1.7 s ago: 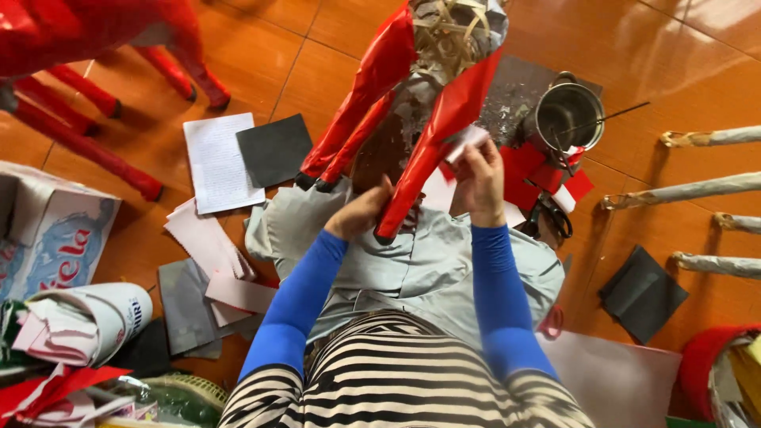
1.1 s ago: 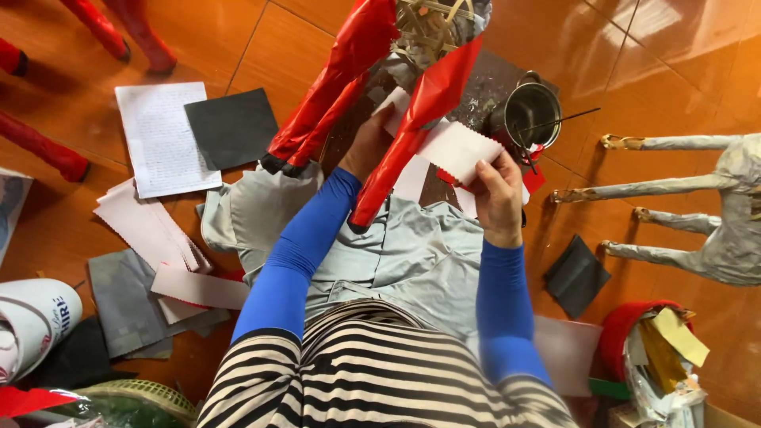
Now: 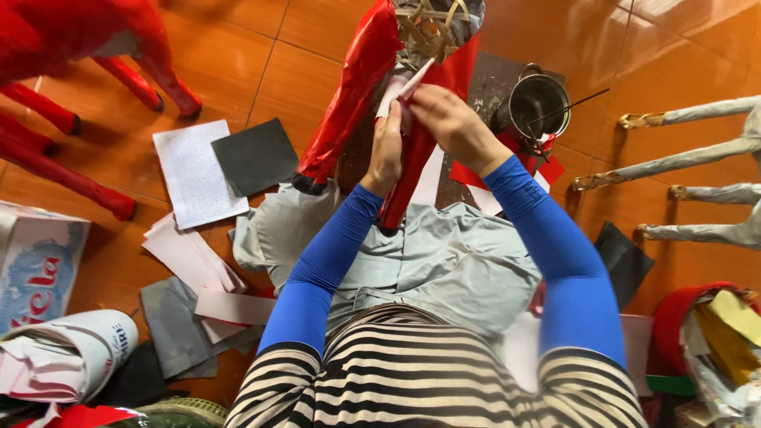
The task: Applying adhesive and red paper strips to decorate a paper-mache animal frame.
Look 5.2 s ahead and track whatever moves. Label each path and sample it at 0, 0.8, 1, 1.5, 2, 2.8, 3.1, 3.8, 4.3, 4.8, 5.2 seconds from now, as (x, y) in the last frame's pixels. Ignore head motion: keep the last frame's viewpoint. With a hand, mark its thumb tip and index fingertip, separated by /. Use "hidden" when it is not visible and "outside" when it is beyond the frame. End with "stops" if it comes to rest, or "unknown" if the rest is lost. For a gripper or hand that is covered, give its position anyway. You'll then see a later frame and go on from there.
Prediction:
red paper-mache animal with exposed bamboo frame: (410, 71) (396, 74) (389, 72) (384, 75) (391, 76) (376, 78) (378, 76) (360, 77) (384, 71) (345, 51) (321, 45)
red paper strip with serrated white back: (402, 88) (401, 96) (388, 99) (426, 81) (436, 82) (427, 79) (427, 79) (410, 78) hidden hidden hidden
left hand: (394, 103)/(411, 99) (397, 109)/(408, 105) (401, 117)/(402, 135) (415, 123)/(439, 82) (433, 141)/(436, 75) (432, 129)/(422, 73) (430, 127)/(419, 71) (419, 126)/(409, 69) (338, 149)/(312, 111) (303, 176)/(295, 153) (260, 179)/(270, 146)
right hand: (423, 112)/(415, 98) (439, 73)/(430, 63) (461, 111)/(450, 100) (446, 101)/(441, 102) (450, 96)/(437, 100) (435, 91)/(422, 76) (429, 95)/(427, 93) (434, 56)/(412, 63) (416, 185)/(402, 178) (374, 213)/(382, 168) (386, 193)/(390, 158)

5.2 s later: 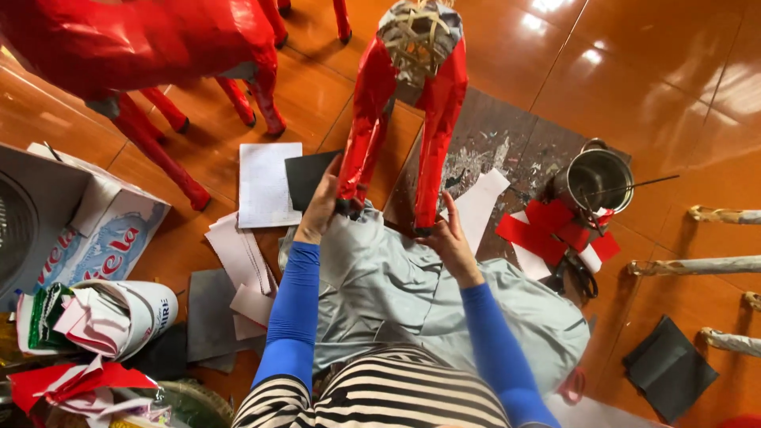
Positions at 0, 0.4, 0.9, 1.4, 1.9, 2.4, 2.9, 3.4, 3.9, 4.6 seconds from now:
red paper-mache animal with exposed bamboo frame: (411, 89) (384, 88) stops
red paper strip with white back: (478, 204) (478, 204) (438, 213) (427, 237) (415, 245) (415, 250) (424, 241) (450, 233) (458, 232) (465, 235)
thin glue brush: (589, 207) (589, 207) (589, 207) (589, 207) (589, 207) (574, 192) (555, 215) (468, 241) (460, 285) (486, 244)
left hand: (334, 179)/(347, 159) (358, 234)/(372, 237) (430, 251)/(432, 256) (415, 237)/(428, 244) (411, 248)/(417, 249) (410, 249)/(414, 251) (429, 253)/(434, 253) (442, 269)/(445, 262) (439, 261)/(451, 267) (440, 262)/(450, 268)
right hand: (434, 223)/(445, 195) (431, 244)/(444, 231) (423, 235)/(432, 225) (426, 262)/(429, 254) (538, 221)/(556, 206) (572, 212)/(578, 210) (564, 238)/(556, 238) (492, 272)/(485, 258) (479, 331)/(479, 314) (498, 300)/(493, 273)

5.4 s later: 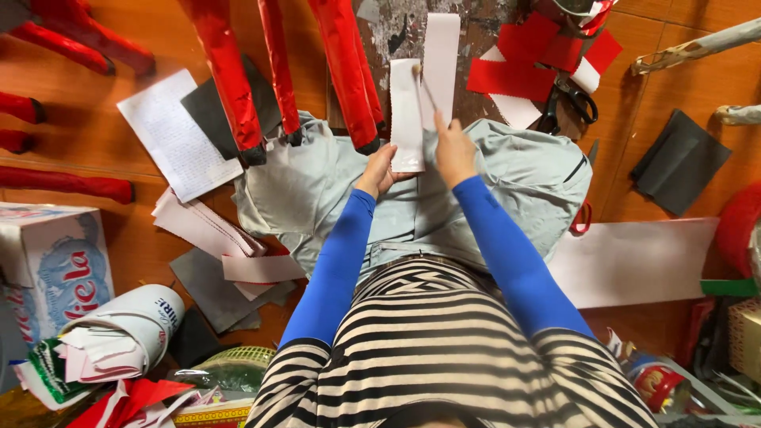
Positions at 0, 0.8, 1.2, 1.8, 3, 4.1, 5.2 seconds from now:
red paper strip with white back: (407, 115) (401, 106) (402, 104) (413, 151) outside outside outside
thin glue brush: (427, 92) outside (595, 11) (595, 11) (595, 11) (595, 11) hidden
left hand: (394, 145)/(406, 141) (391, 130)/(403, 127) (390, 125)/(409, 130) (382, 169)/(385, 161) outside outside (355, 138)/(371, 136)
right hand: (447, 141)/(438, 112) (571, 11)/(567, 8) (418, 148)/(415, 142) (425, 150)/(420, 127) outside outside (436, 119)/(437, 107)

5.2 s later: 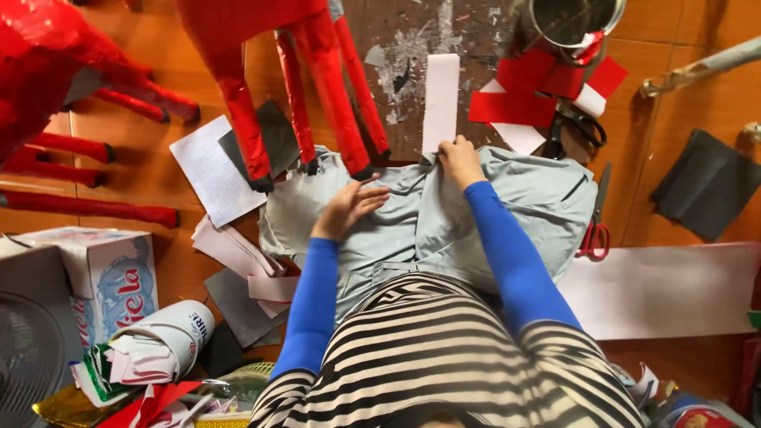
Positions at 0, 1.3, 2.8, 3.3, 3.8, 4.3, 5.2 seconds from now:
red paper strip with white back: (441, 103) (443, 104) (421, 131) (411, 140) (389, 147) (379, 149) (388, 141)
thin glue brush: hidden hidden outside (567, 20) (406, 139) (407, 190) (398, 131)
left hand: (357, 179)/(375, 175) (409, 167)/(409, 166) (400, 164)/(399, 159) (401, 169)/(403, 159) (402, 175)/(408, 166) (400, 173)/(411, 173) (397, 162)/(412, 160)
right hand: (440, 156)/(440, 144) (437, 155)/(432, 145) outside/(520, 19) (584, 45)/(577, 37) (447, 160)/(442, 143) (448, 218)/(438, 202) (442, 168)/(429, 145)

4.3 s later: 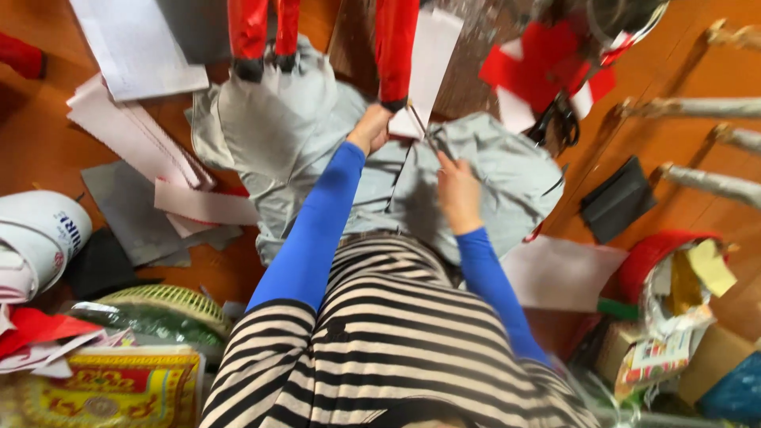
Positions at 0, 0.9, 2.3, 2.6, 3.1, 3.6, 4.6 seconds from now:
red paper strip with white back: (428, 71) (429, 68) (440, 61) (434, 59) (432, 51) (431, 49) (456, 74)
thin glue brush: (424, 131) (467, 60) (448, 183) (671, 69) (660, 24) stops
left hand: (401, 101)/(411, 106) (403, 87)/(417, 91) (417, 88)/(428, 84) (416, 81)/(427, 78) (414, 78)/(425, 72) (413, 72)/(423, 69) (437, 60)/(461, 69)
right hand: (442, 172)/(440, 152) (462, 118)/(462, 87) (463, 179)/(460, 168) (600, 72)/(595, 73) (634, 11)/(637, 1) (603, 22)/(616, 8) (487, 103)/(490, 99)

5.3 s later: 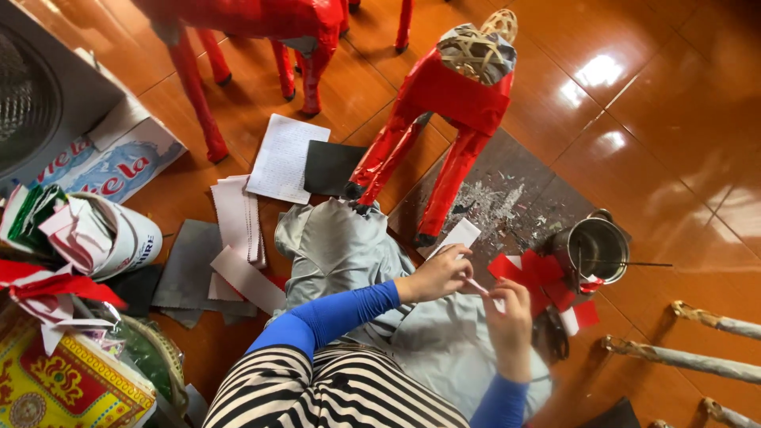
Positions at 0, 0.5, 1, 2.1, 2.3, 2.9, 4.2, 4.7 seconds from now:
red paper strip with white back: (482, 290) (475, 287) (483, 287) (470, 263) (464, 210) (485, 81) (474, 93) (469, 99)
left hand: (464, 284)/(469, 273) (462, 288)/(470, 280) (470, 295)/(475, 287) (458, 257)/(465, 247) (422, 177)/(425, 170) (420, 48)/(437, 17) (421, 68)/(431, 53) (424, 76)/(437, 66)
right hand: (487, 295)/(494, 294) (484, 294)/(491, 293) (478, 292)/(488, 291) (469, 284)/(472, 272) (511, 250)/(510, 241) (551, 100)/(534, 125) (529, 114)/(545, 98) (521, 121)/(541, 114)

